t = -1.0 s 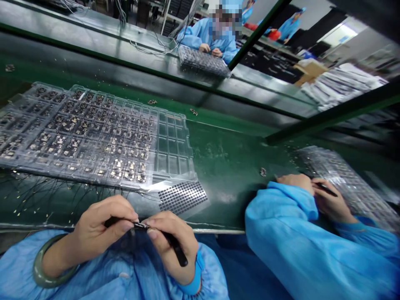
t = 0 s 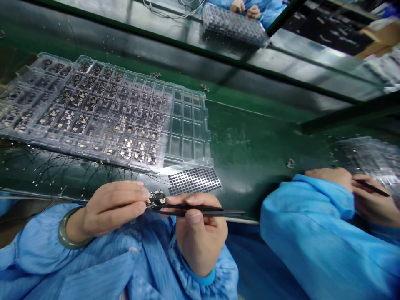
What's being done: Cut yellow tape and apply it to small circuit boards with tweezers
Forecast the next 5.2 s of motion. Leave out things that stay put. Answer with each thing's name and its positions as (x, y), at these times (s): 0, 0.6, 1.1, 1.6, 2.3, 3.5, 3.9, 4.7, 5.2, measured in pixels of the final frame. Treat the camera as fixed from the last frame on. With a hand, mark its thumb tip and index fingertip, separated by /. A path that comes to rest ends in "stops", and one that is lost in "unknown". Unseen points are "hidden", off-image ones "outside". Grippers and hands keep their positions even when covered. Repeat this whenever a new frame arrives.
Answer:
black tweezers: (197, 211) (187, 203) (190, 206) (199, 211) (189, 202) (186, 207) (191, 225) (176, 215) (171, 224)
small black circuit board: (156, 199) (152, 198) (154, 199) (154, 205) (153, 201) (149, 195) (152, 196) (153, 206) (151, 206)
left hand: (134, 207)/(144, 212) (135, 209)/(143, 212) (136, 209)/(143, 212) (145, 201)/(149, 203) (145, 193)/(148, 198) (144, 187)/(146, 193) (147, 187)/(148, 193) (148, 197)/(147, 202) (143, 202)/(150, 203)
right hand: (190, 210)/(188, 202) (177, 197)/(177, 194) (185, 201)/(185, 197) (201, 201)/(199, 200) (183, 188)/(184, 186) (172, 193)/(173, 193) (160, 202)/(167, 198) (160, 204)/(156, 207) (155, 210)/(151, 214)

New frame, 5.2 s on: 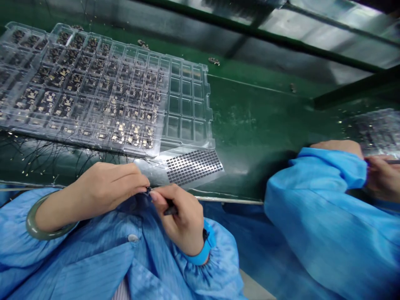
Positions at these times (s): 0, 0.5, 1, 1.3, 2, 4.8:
black tweezers: (169, 208) (167, 236) (183, 196) (177, 195) hidden hidden
left hand: (138, 187)/(147, 188) (139, 198)/(145, 187) (136, 179)/(144, 176) (136, 179)/(140, 181) (113, 188)/(123, 153) (2, 80)/(2, 75)
right hand: (151, 194)/(148, 199) (152, 205)/(150, 196) (155, 185)/(154, 193) (149, 183)/(148, 190) unknown

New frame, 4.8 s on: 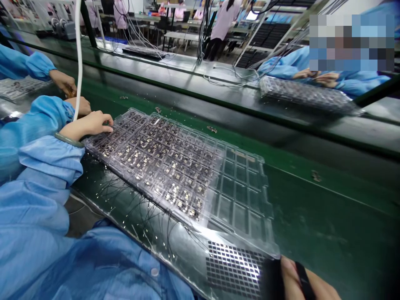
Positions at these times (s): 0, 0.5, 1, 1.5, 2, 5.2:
black tweezers: hidden hidden outside (247, 291) (245, 286) hidden
small black circuit board: hidden hidden (177, 225) (198, 254) (196, 250) (168, 219)
left hand: (111, 130)/(111, 126) (111, 129)/(111, 127) (169, 222)/(178, 219) (182, 247)/(188, 247) (182, 244)/(183, 247) (160, 217)/(158, 219)

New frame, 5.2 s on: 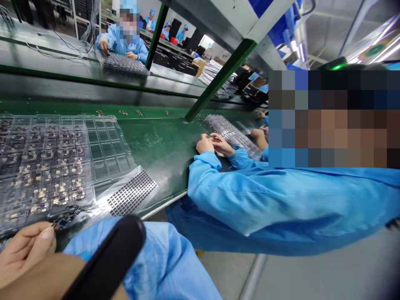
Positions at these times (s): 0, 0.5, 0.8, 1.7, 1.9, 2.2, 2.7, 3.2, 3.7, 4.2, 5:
black tweezers: hidden hidden hidden (138, 197) (138, 199) (137, 197) (138, 198) (138, 198) (139, 197) (141, 195) (129, 197)
small black circuit board: (65, 217) hidden hidden (116, 234) (117, 233) (117, 234) (117, 234) (117, 234) (117, 234) (113, 227) (107, 221)

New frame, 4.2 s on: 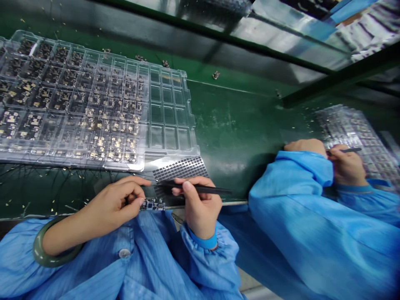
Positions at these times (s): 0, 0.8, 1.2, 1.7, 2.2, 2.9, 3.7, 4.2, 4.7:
black tweezers: (194, 188) (182, 186) (181, 190) (184, 210) (186, 208) (166, 203) (153, 238) (169, 207) (154, 223)
small black circuit board: (153, 205) (149, 196) (148, 195) (146, 196) (146, 199) (141, 198) (126, 216) (133, 199) (124, 207)
left hand: (142, 200)/(140, 207) (142, 191)/(137, 196) (141, 191)/(135, 197) (140, 193)/(135, 196) (140, 194)/(135, 198) (138, 188)/(131, 196) (121, 202)/(121, 212) (121, 194)/(127, 183) (114, 195)/(120, 201)
right hand: (182, 181)/(184, 183) (163, 183)/(166, 178) (161, 186)/(164, 181) (153, 199)/(155, 197) (164, 197)/(163, 197) (150, 193)/(148, 200) (131, 221)/(132, 221) (144, 190)/(140, 195) (132, 205)/(126, 205)

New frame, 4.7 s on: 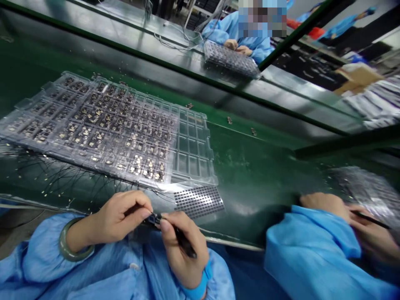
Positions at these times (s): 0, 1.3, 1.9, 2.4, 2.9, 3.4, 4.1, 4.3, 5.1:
black tweezers: (182, 240) hidden (192, 79) (164, 93) (172, 70) (210, 187) (194, 219) (198, 220) (229, 213)
small black circuit board: (155, 220) (102, 158) hidden hidden hidden hidden hidden hidden hidden
small black circuit board: (189, 106) (189, 106) (189, 106) (184, 130) (178, 157) (171, 189) (151, 200) (153, 200) (151, 234)
left hand: (147, 208)/(149, 215) (92, 170)/(96, 161) (92, 170)/(98, 165) (88, 173)/(95, 169) (82, 176)/(88, 175) (140, 189)/(146, 182) (146, 193)/(145, 195) (146, 193)/(146, 195) (157, 216)/(160, 222)
right hand: (163, 220)/(159, 219) (107, 155)/(109, 150) (181, 87)/(184, 91) (164, 97)/(167, 94) (172, 79)/(175, 78) (181, 182)/(175, 197) (168, 206)/(160, 217) (171, 206)/(164, 217) (226, 204)/(211, 203)

